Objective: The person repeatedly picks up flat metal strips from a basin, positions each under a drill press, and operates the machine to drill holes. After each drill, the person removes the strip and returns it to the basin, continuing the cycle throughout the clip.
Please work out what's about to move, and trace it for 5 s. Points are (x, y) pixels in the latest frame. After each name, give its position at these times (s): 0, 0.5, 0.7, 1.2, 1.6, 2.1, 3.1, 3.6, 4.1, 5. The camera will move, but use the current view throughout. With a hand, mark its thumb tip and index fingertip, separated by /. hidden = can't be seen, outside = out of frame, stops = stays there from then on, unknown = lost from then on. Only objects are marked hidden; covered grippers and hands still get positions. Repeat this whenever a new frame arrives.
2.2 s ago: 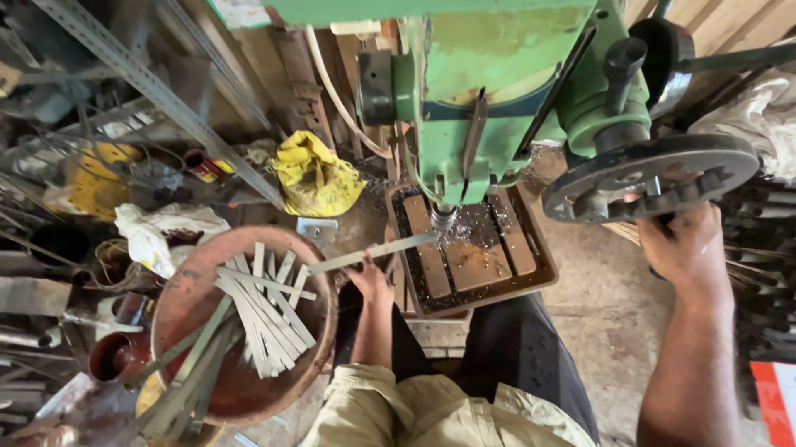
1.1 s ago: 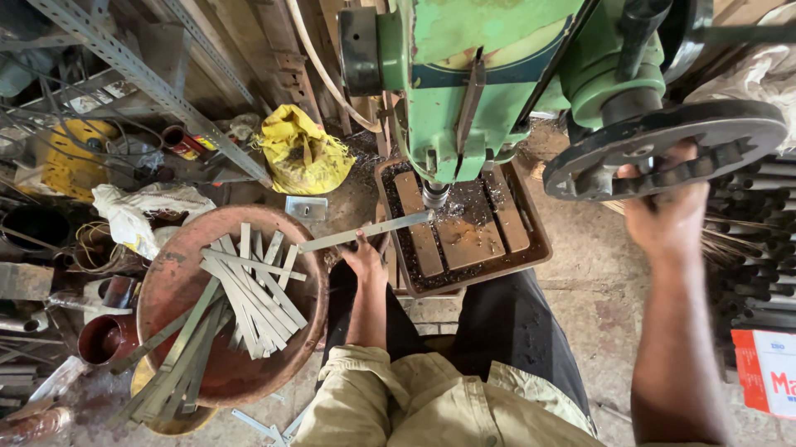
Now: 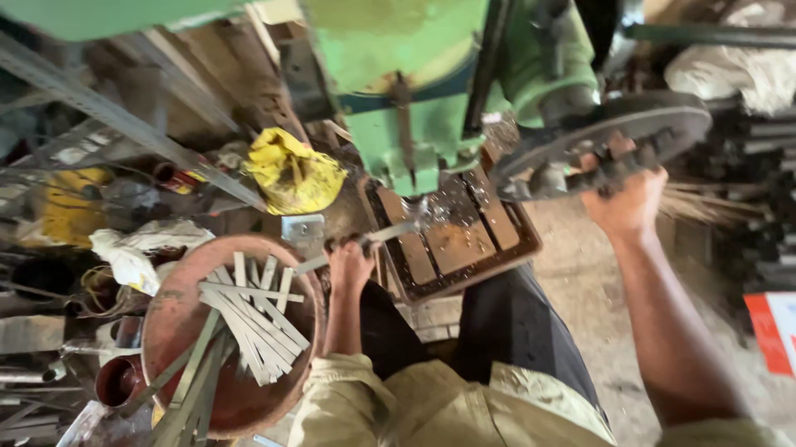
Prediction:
flat metal strip: hidden hidden hidden hidden hidden hidden hidden hidden (226, 319) (359, 264)
drill press feed lever with black hub: (612, 31) (613, 32) (610, 25) (593, 22) (589, 28) (589, 27) hidden hidden hidden (604, 22)
left hand: (380, 241)/(366, 244) (375, 237)/(367, 232) (377, 238)/(369, 233) (375, 238)/(365, 236) (376, 239)/(365, 238) (377, 237)/(359, 246) (284, 371)/(296, 356) (266, 320)/(240, 326) (242, 320)/(230, 329) (388, 251)/(376, 252)
right hand: (589, 155)/(604, 145) (586, 153)/(597, 145) (585, 149)/(594, 141) (573, 154)/(590, 134) (574, 158)/(588, 136) (568, 158)/(586, 131) (605, 178)/(607, 176) (595, 157)/(593, 176) (592, 160)/(599, 155) (580, 175)/(596, 150)

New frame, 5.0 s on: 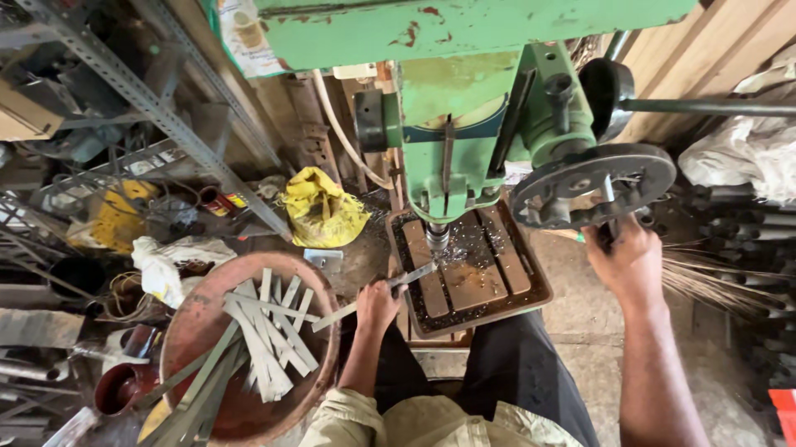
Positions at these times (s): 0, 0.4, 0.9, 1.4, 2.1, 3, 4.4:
left hand: (404, 286)/(392, 286) (401, 277)/(403, 267) (400, 277)/(403, 270) (398, 279)/(403, 269) (398, 279)/(402, 269) (401, 279)/(402, 267) (396, 273)/(385, 276)
right hand: (585, 226)/(600, 205) (583, 231)/(598, 214) (614, 232)/(628, 221) (599, 227)/(599, 238) (598, 227)/(599, 237) (584, 213)/(584, 240) (578, 211)/(586, 214)

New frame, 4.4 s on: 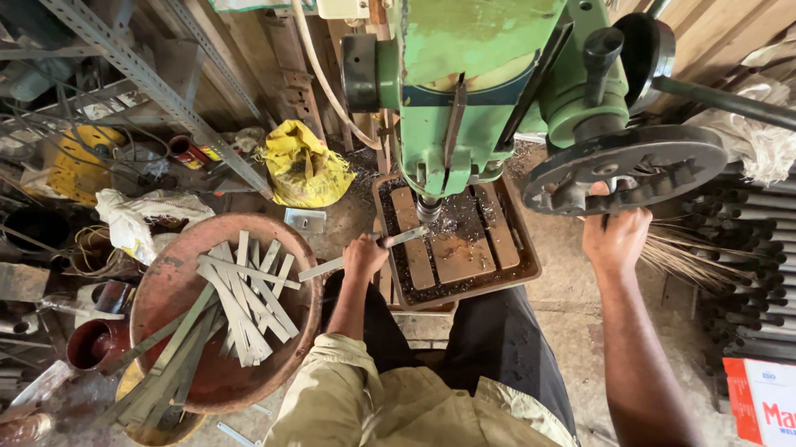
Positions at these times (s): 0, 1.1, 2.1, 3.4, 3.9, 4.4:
flat metal strip: (363, 253) (363, 252) (347, 243) (362, 235) (361, 245) (359, 245)
left hand: (389, 238)/(377, 241) (385, 239)/(371, 246) (356, 228)/(351, 232) (382, 231)/(375, 227) (382, 239)/(373, 235) (379, 239)/(373, 238)
right hand: (595, 184)/(603, 187) (589, 186)/(604, 180) (637, 204)/(640, 219) (619, 200)/(628, 209) (625, 210)/(629, 207) (616, 210)/(616, 218)

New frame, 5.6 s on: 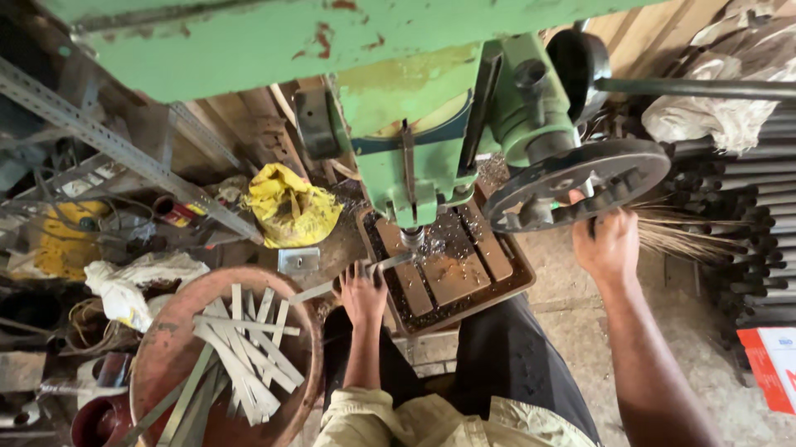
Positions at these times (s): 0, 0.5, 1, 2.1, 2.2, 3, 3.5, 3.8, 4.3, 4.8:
flat metal strip: (352, 277) (352, 278) (350, 275) (351, 276) (349, 278) (348, 276) (348, 273) (349, 273) (343, 304) hidden
drill press feed lever with black hub: (580, 77) (570, 75) (565, 75) (557, 74) (557, 76) (561, 74) (575, 74) (582, 76) hidden hidden
left hand: (380, 266)/(368, 274) (380, 265)/(364, 265) (379, 266)/(364, 264) (380, 264)/(361, 262) (379, 264)/(358, 260) (381, 261)/(354, 266) (381, 259)/(364, 268) (386, 257)/(362, 260) (358, 287)/(344, 291) (257, 397)/(240, 406)
right hand: (577, 203)/(578, 200) (578, 202)/(570, 189) (576, 204)/(567, 189) (570, 199)/(563, 182) (567, 196)/(563, 184) (566, 196)/(564, 184) (563, 186)/(569, 187) (563, 187)/(576, 172) (575, 207)/(584, 215) (566, 204)/(573, 218)

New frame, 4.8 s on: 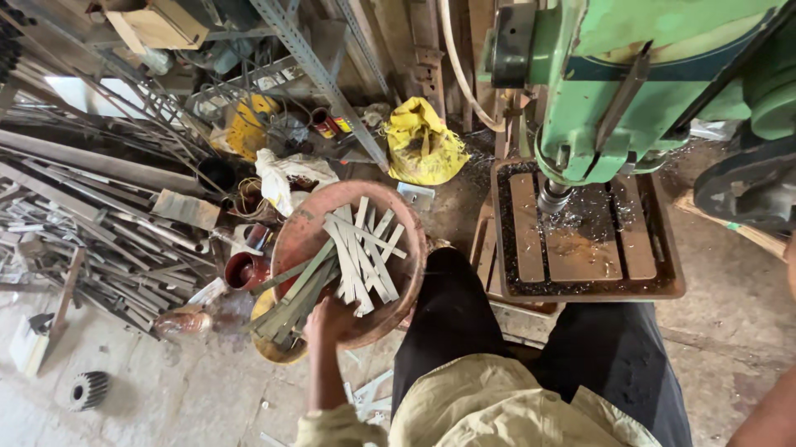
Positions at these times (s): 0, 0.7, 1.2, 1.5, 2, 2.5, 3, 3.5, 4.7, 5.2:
flat metal strip: hidden (339, 261) (450, 239) (467, 238) (480, 236) (474, 233) stops
left hand: (361, 301)/(345, 303) (346, 280)/(342, 281) (447, 250)/(442, 242) (483, 240)/(467, 229) (501, 237)/(504, 213) (487, 234)/(499, 224) (484, 237)/(490, 230) (481, 244)/(489, 236) (489, 237)/(485, 229) (493, 238)/(486, 227)
right hand: (776, 232)/(778, 252) outside outside (789, 232)/outside (794, 230)/outside outside outside outside outside outside

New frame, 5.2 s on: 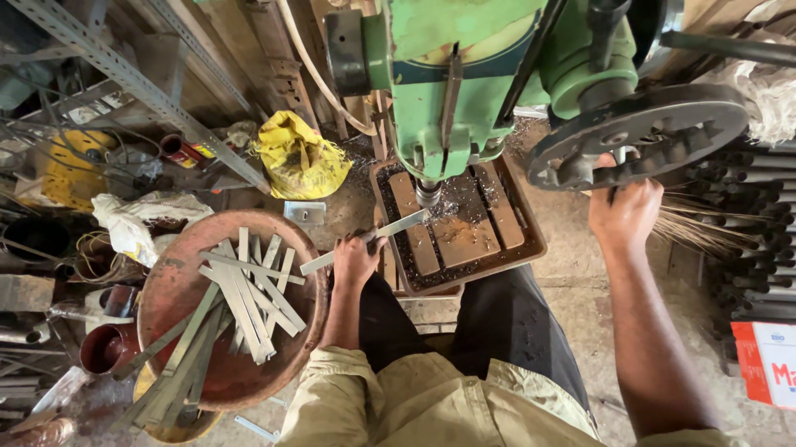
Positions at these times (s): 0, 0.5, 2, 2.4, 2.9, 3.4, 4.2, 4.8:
flat metal strip: (364, 241) (366, 240) (338, 228) (330, 220) (358, 234) stops
drill press feed lever with black hub: (653, 31) (644, 32) (641, 20) (652, 20) (636, 30) (644, 24) (643, 28) (651, 26)
left hand: (384, 238)/(376, 228) (384, 230)/(374, 228) (348, 223)/(344, 225) (326, 221)/(304, 219) (355, 233)/(338, 231) (359, 231)/(342, 228) (359, 230)/(337, 230) (371, 220)/(363, 218)
right hand: (601, 156)/(606, 163) (603, 151)/(608, 161) (643, 175)/(652, 186) (635, 173)/(646, 190) (614, 183)/(622, 190) (619, 178)/(624, 190) (609, 174)/(614, 177) (607, 161)/(609, 177)

